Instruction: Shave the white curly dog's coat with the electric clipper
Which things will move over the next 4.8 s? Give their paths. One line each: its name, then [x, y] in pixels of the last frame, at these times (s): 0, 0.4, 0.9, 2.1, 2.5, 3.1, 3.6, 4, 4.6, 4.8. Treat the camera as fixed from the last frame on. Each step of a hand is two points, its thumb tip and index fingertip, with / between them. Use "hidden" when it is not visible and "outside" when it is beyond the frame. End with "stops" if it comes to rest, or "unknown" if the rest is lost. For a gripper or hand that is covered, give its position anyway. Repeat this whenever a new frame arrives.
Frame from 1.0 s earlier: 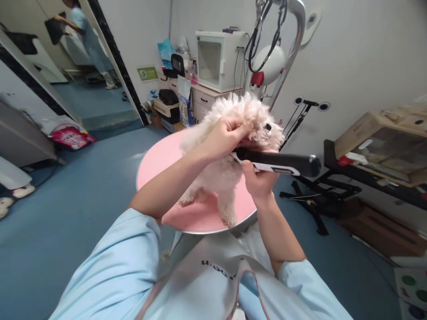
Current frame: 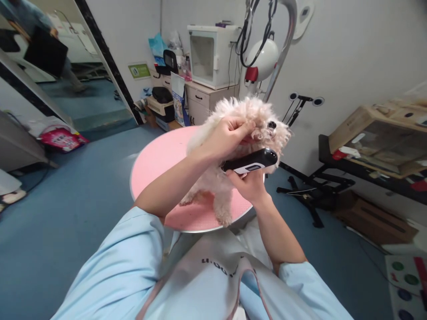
black and white electric clipper: [250, 162] [255, 157] [276, 175] [278, 178] [263, 163] [260, 163] [258, 164] [269, 173] [242, 161] [231, 174]
white curly dog: [225, 156] [226, 156] [227, 153] [229, 153] [232, 153] [230, 154] [232, 156] [225, 155] [212, 154] [214, 154]
left hand: [264, 118]/[251, 135] [267, 118]/[254, 138] [263, 116]/[250, 136] [256, 122]/[250, 139] [256, 118]/[251, 135] [255, 119]/[253, 135] [253, 116]/[249, 134] [265, 127]/[258, 142] [253, 124]/[247, 138] [248, 122]/[243, 137]
right hand: [229, 172]/[233, 177] [229, 163]/[237, 166] [243, 176]/[251, 166] [245, 183]/[252, 167] [240, 171]/[244, 161] unknown

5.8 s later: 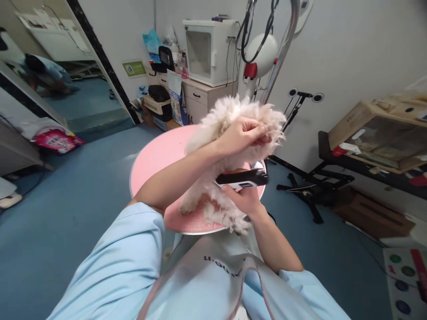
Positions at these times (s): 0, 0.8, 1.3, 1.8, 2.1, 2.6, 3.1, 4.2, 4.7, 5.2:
black and white electric clipper: [242, 179] [254, 180] [261, 181] [231, 181] [242, 168] [248, 178] [251, 188] [234, 227] [259, 225] hidden
white curly dog: [225, 158] [220, 168] [224, 166] [229, 161] [221, 166] [221, 166] [223, 165] [216, 173] [218, 178] [221, 186]
left hand: [278, 127]/[267, 142] [225, 176]/[221, 168] [250, 134]/[245, 136] [272, 131]/[264, 128] [277, 132]/[267, 128] [264, 132]/[259, 127] [260, 135]/[252, 131] [218, 195]/[205, 182] [229, 192]/[221, 193] [209, 203]/[204, 200]

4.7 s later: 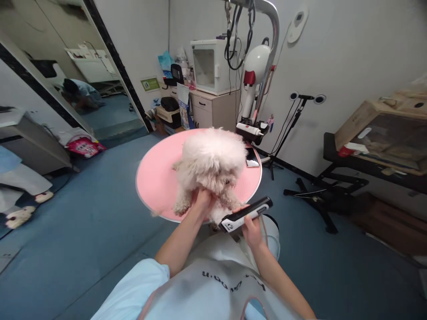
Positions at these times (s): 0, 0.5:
left hand: [218, 183]/[212, 185] [196, 189]/[193, 188]

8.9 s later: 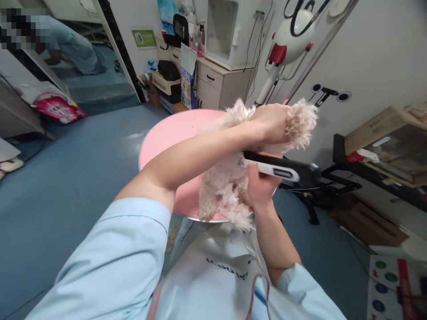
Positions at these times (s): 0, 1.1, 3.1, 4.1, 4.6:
black and white electric clipper: [279, 169] hidden [281, 238] [277, 235] [239, 201]
white curly dog: [232, 162] [233, 177] [227, 183] [204, 176] [205, 171]
left hand: [297, 133]/[288, 128] [226, 174]/[226, 173] [226, 184]/[224, 180] [183, 182]/[180, 181] [212, 200]/[214, 187]

